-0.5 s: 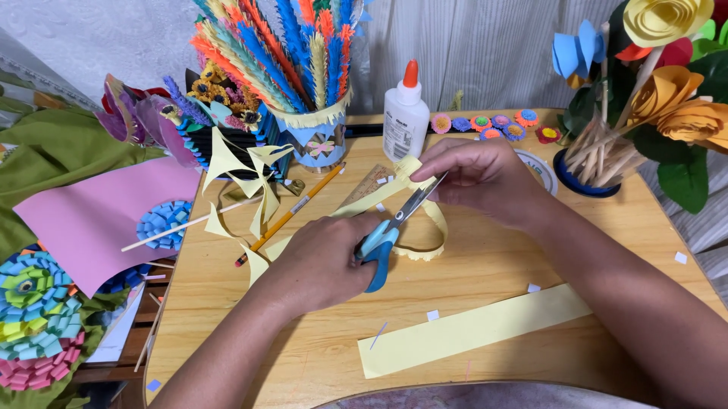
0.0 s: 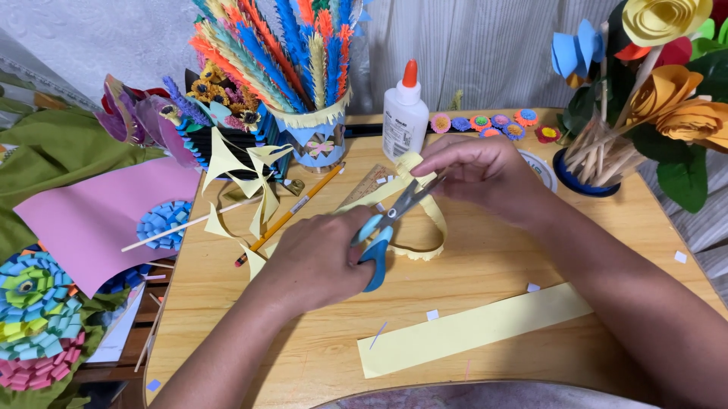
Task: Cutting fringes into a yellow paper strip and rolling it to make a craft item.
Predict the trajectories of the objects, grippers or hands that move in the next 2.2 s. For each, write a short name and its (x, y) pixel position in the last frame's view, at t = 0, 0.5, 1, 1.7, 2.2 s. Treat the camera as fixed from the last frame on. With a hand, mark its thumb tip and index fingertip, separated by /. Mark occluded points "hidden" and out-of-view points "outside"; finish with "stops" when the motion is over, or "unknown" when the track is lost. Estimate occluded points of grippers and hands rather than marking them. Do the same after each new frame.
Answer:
blue-handled scissors: (386, 224) (331, 213) (313, 215) (286, 221) (286, 221)
fringed yellow paper strip: (412, 174) (419, 169) (415, 172) (392, 192) (419, 182)
left hand: (366, 261)/(376, 245) (314, 248)/(299, 218) (283, 239)/(279, 216) (401, 213)/(372, 156) (417, 204)/(414, 190)
right hand: (431, 192)/(414, 171) (448, 162)/(431, 153) (444, 161)/(426, 154) (410, 188)/(406, 175) (438, 184)/(443, 178)

